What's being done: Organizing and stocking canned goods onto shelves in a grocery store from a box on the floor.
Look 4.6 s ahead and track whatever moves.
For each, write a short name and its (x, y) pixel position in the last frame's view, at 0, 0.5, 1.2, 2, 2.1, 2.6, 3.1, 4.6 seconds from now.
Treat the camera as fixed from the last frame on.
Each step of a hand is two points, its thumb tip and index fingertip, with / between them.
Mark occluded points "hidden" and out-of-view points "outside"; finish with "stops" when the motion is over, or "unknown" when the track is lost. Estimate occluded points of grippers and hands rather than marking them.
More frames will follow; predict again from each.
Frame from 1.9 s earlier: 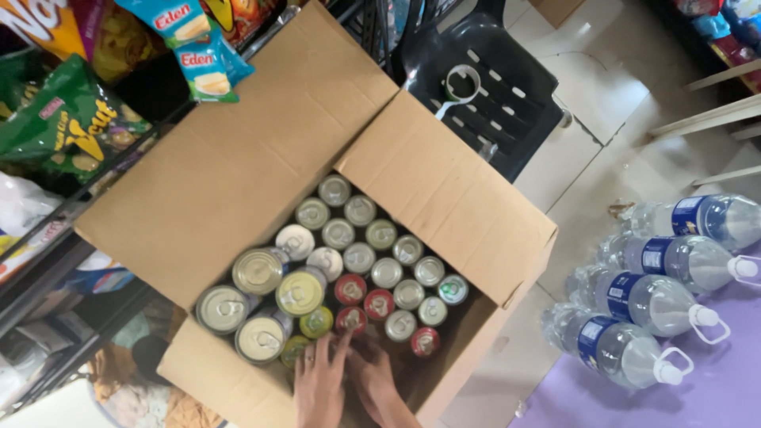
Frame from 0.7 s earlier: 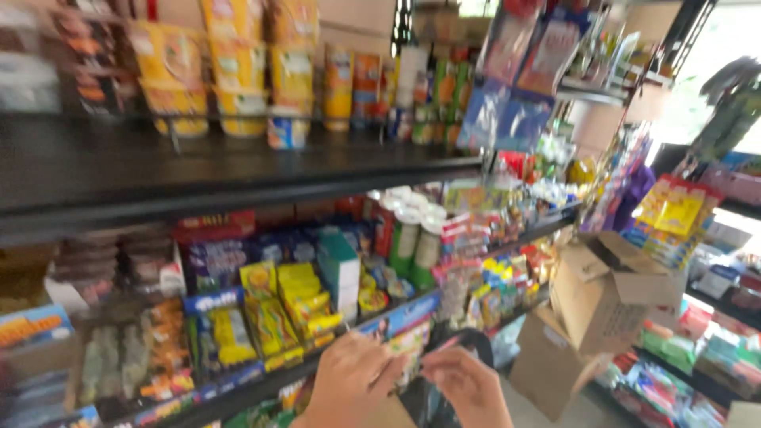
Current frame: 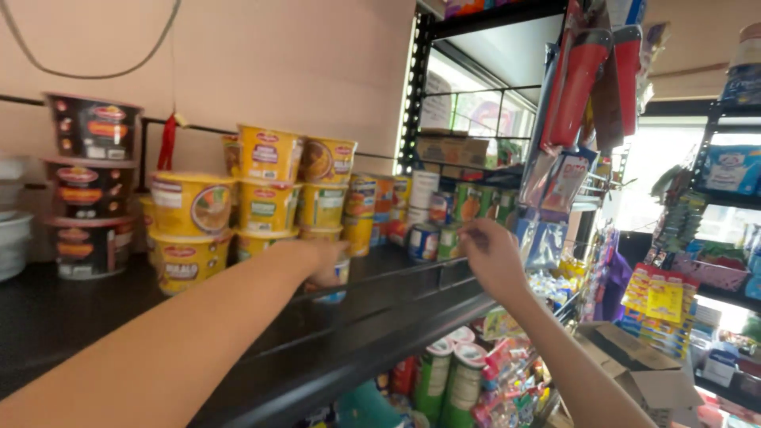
small can with light blue and yellow label: (329, 281) (341, 317) hidden hidden (336, 320) (427, 231) outside outside
short dark blue can: (422, 241) (422, 241) (422, 241) (386, 259) (387, 258) (487, 220) outside outside
left hand: (336, 287)/(345, 247) (364, 295)/(347, 275) (353, 307)/(332, 303) (352, 313)/(335, 293) (345, 321)/(339, 288) (438, 260)/(441, 202) outside outside
right hand: (466, 235)/(465, 230) (466, 226)/(470, 222) (430, 259)/(434, 249) (399, 269)/(385, 243) (400, 265)/(388, 237) (490, 239)/(509, 197) outside outside

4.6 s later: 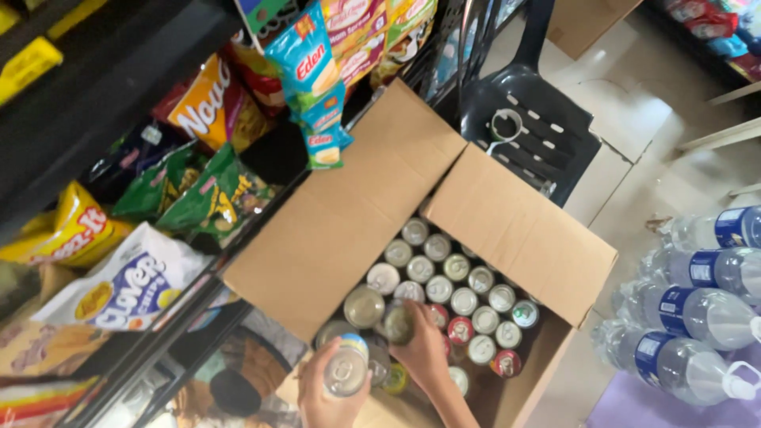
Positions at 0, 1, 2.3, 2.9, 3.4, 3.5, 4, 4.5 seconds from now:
small can with light blue and yellow label: (346, 366) (329, 341) (327, 331) (364, 312) (357, 322) (355, 322) (348, 316) (359, 320)
tall can with yellow lid: (398, 323) (494, 296) stops
tall dark can with gold lid: (364, 307) (369, 308) (499, 353) stops
tall blue can with pull-tab lid: (376, 360) (376, 360) (376, 360) (376, 360) (376, 360) (376, 360) (377, 360) (449, 357)
left hand: (366, 370)/(334, 344) (346, 351)/(319, 312) (348, 337)/(321, 304) (377, 325)/(365, 285) (375, 331)/(355, 295) (374, 331)/(354, 294) (369, 325)/(346, 291) (379, 331)/(358, 294)
right hand: (395, 345)/(411, 299) (375, 338)/(378, 292) (398, 337)/(393, 318) (407, 343)/(393, 322) (400, 340)/(382, 325) (403, 343)/(382, 324) (363, 381)/(379, 338) (433, 368)/(458, 336)

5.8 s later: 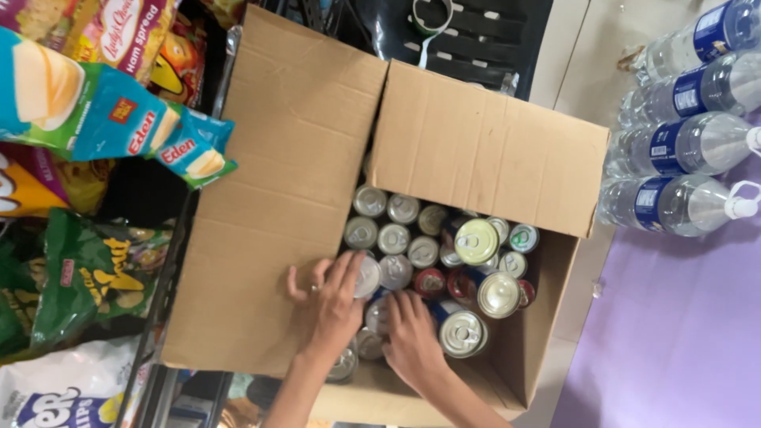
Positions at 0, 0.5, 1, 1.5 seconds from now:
small can with silver lid: (379, 316) (396, 275) stops
left hand: (359, 297)/(360, 253) (350, 293)/(358, 250) (349, 326)/(335, 288) (342, 373)/(328, 323)
right hand: (390, 337)/(391, 294) (402, 299)/(409, 252) (385, 317)/(388, 269) (387, 397)/(378, 371)

